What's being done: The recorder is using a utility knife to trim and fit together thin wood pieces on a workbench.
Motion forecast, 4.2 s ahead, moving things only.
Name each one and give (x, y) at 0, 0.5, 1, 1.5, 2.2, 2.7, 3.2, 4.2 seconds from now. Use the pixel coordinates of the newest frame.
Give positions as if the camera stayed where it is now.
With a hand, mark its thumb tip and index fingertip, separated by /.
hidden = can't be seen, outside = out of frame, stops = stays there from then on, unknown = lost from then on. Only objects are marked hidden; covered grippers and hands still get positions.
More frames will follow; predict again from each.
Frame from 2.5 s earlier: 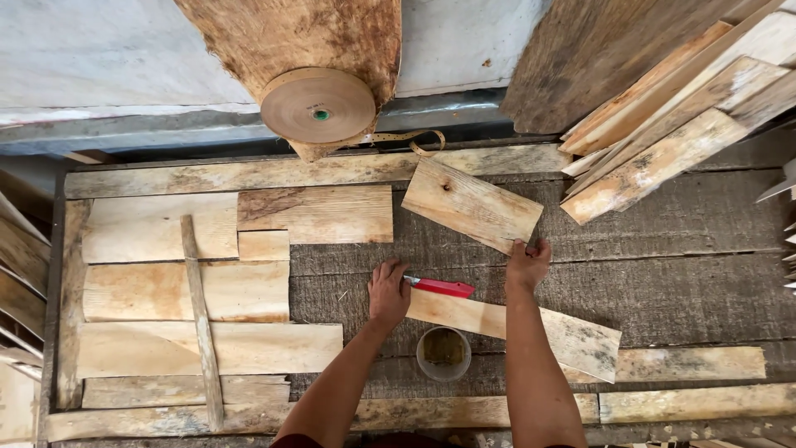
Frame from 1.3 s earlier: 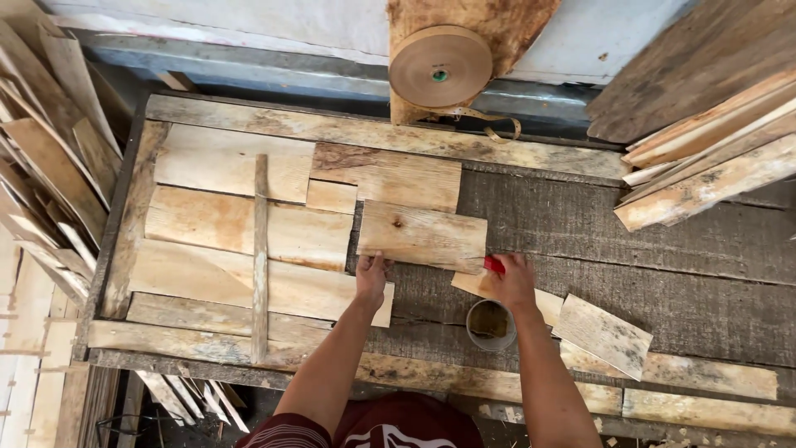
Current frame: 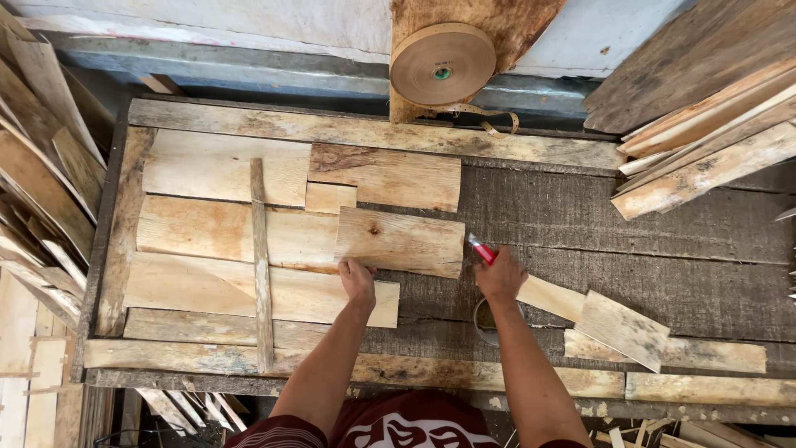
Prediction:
thin wood piece with a dark knot: (400, 243) (418, 239) stops
red utility knife: (483, 251) (480, 239) (481, 229) stops
left hand: (351, 257)/(357, 257) (375, 256)/(378, 274) (394, 266)/(394, 236) (402, 269)/(395, 234) stops
right hand: (473, 268)/(493, 255) (477, 244)/(487, 233) (474, 238)/(483, 228) stops

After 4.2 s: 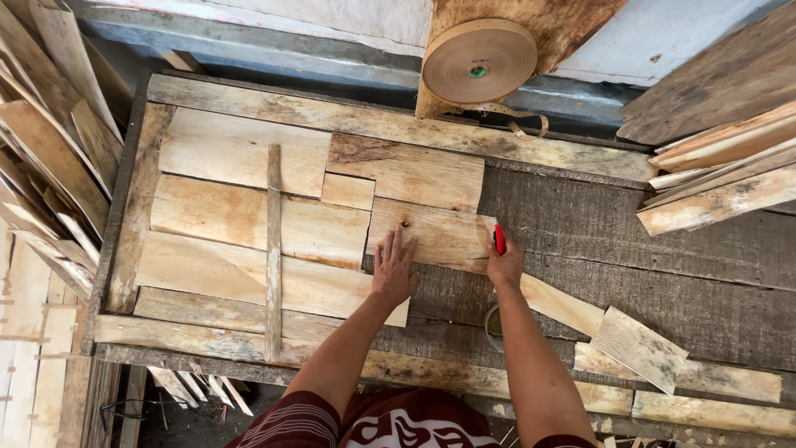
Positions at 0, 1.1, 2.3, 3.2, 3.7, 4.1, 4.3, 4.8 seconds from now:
red utility knife: (500, 239) (496, 240) (505, 239) (518, 232) (467, 236) (453, 227) stops
left hand: (415, 273)/(414, 234) (405, 255)/(410, 236) (418, 253)/(416, 219) (432, 241)/(431, 215) stops
right hand: (490, 244)/(500, 230) (487, 250)/(503, 240) (487, 246)/(511, 238) (510, 238)/(511, 230) (462, 251)/(478, 221) (448, 245)/(463, 215) (446, 245)/(463, 215) (441, 242)/(461, 213)

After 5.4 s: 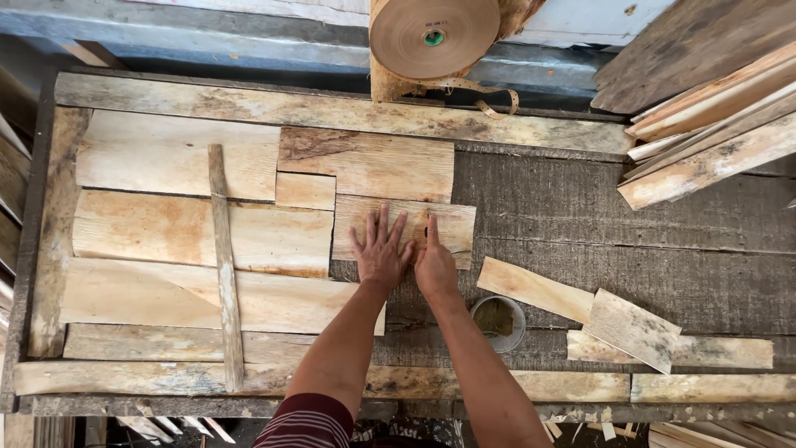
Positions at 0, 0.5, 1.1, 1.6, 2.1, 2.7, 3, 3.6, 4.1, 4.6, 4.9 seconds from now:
red utility knife: (428, 230) (426, 233) (428, 239) (427, 250) (427, 267) (426, 285) (431, 293) (432, 226) stops
right hand: (422, 248)/(439, 214) (421, 251)/(439, 215) (422, 257)/(440, 222) (422, 272)/(439, 235) (422, 289)/(439, 251) (420, 308)/(437, 271) (426, 313)/(443, 277) (429, 241)/(443, 211) stops

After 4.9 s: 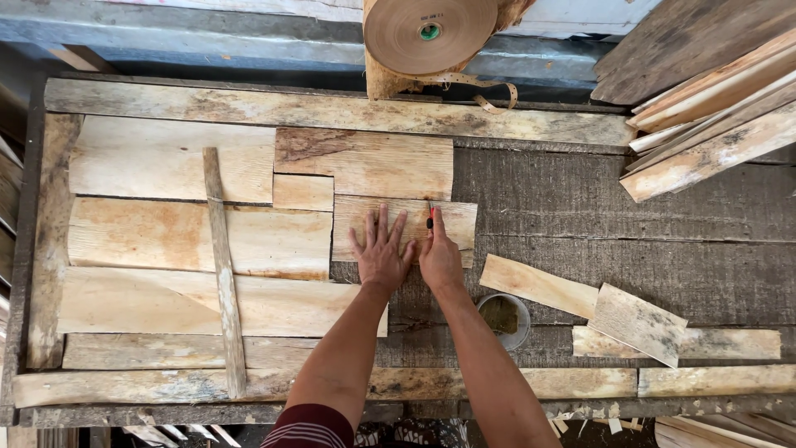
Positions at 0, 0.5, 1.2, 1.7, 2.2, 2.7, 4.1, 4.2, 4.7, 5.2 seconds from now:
red utility knife: (430, 224) (430, 222) (429, 228) (429, 242) (428, 261) (428, 282) (429, 223) (429, 221) (428, 239) (427, 260)
right hand: (428, 236)/(443, 206) (428, 240)/(444, 205) (424, 245)/(440, 211) (427, 257)/(440, 225) (427, 277)/(440, 244) (427, 301)/(440, 264) (427, 236)/(443, 208) (427, 235)/(441, 206) (425, 255)/(440, 222) (424, 279)/(437, 243)

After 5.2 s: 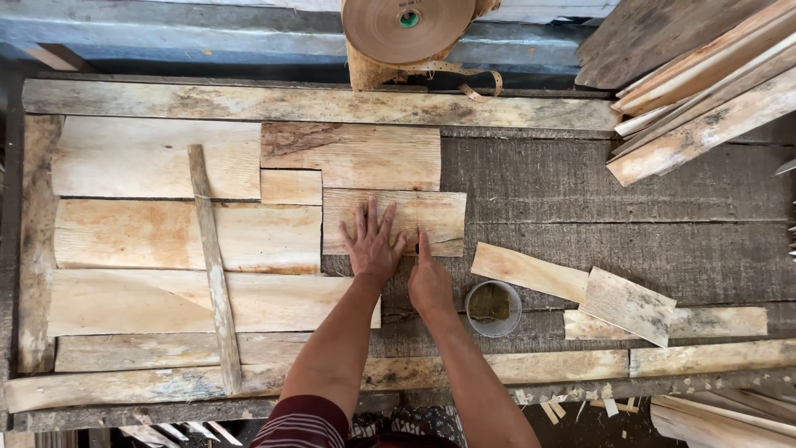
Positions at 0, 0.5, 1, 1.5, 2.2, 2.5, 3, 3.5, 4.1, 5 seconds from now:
red utility knife: (418, 246) (417, 265) (418, 278) (431, 258) (424, 211) (422, 216) (423, 252) (422, 267) (421, 266) (423, 278)
left hand: (406, 232)/(393, 202) (405, 232)/(391, 201) (405, 232)/(392, 202) (414, 256)/(408, 211) (406, 248)/(406, 211) (407, 247)/(405, 212) (409, 246)/(406, 211) (409, 247)/(405, 211) (414, 253)/(403, 207) (414, 257)/(404, 209)
right hand: (416, 265)/(428, 229) (414, 289)/(428, 251) (416, 303)/(432, 265) (433, 278)/(444, 244) (424, 226)/(435, 191) (420, 233)/(434, 200) (420, 275)/(434, 240) (419, 292)/(433, 259) (420, 289)/(433, 254) (420, 305)/(433, 268)

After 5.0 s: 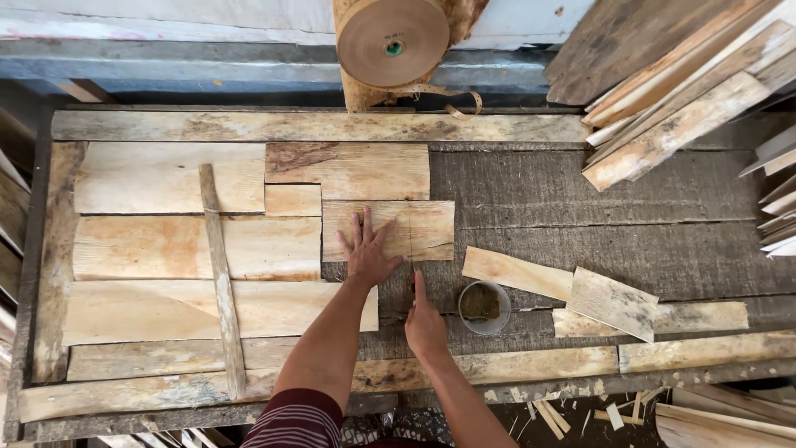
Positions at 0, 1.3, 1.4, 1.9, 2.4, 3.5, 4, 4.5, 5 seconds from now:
thin wood piece with a dark knot: (388, 230) (384, 230) (361, 230) (360, 231) (363, 234) (367, 242) stops
red utility knife: (414, 284) (415, 309) (415, 309) (415, 309) (415, 309) (415, 309) (415, 309) (415, 307) (413, 301)
small wood offcut: hidden hidden (427, 230) (448, 223) (453, 249) (393, 420) hidden hidden hidden
left hand: (404, 263)/(393, 219) (400, 261)/(388, 215) (400, 260)/(388, 215) (399, 262)/(388, 215) (396, 262)/(386, 221) (376, 317)/(375, 316) (382, 324)/(377, 317) (385, 329)/(380, 320) (387, 332)/(383, 323)
right hand: (411, 306)/(422, 271) (442, 223)/(457, 217) (439, 219)/(444, 225) (461, 212)/(465, 217) (469, 239)/(469, 236) (391, 389)/(402, 401) (435, 340)/(435, 331) (425, 335)/(421, 324) (429, 337)/(423, 319)

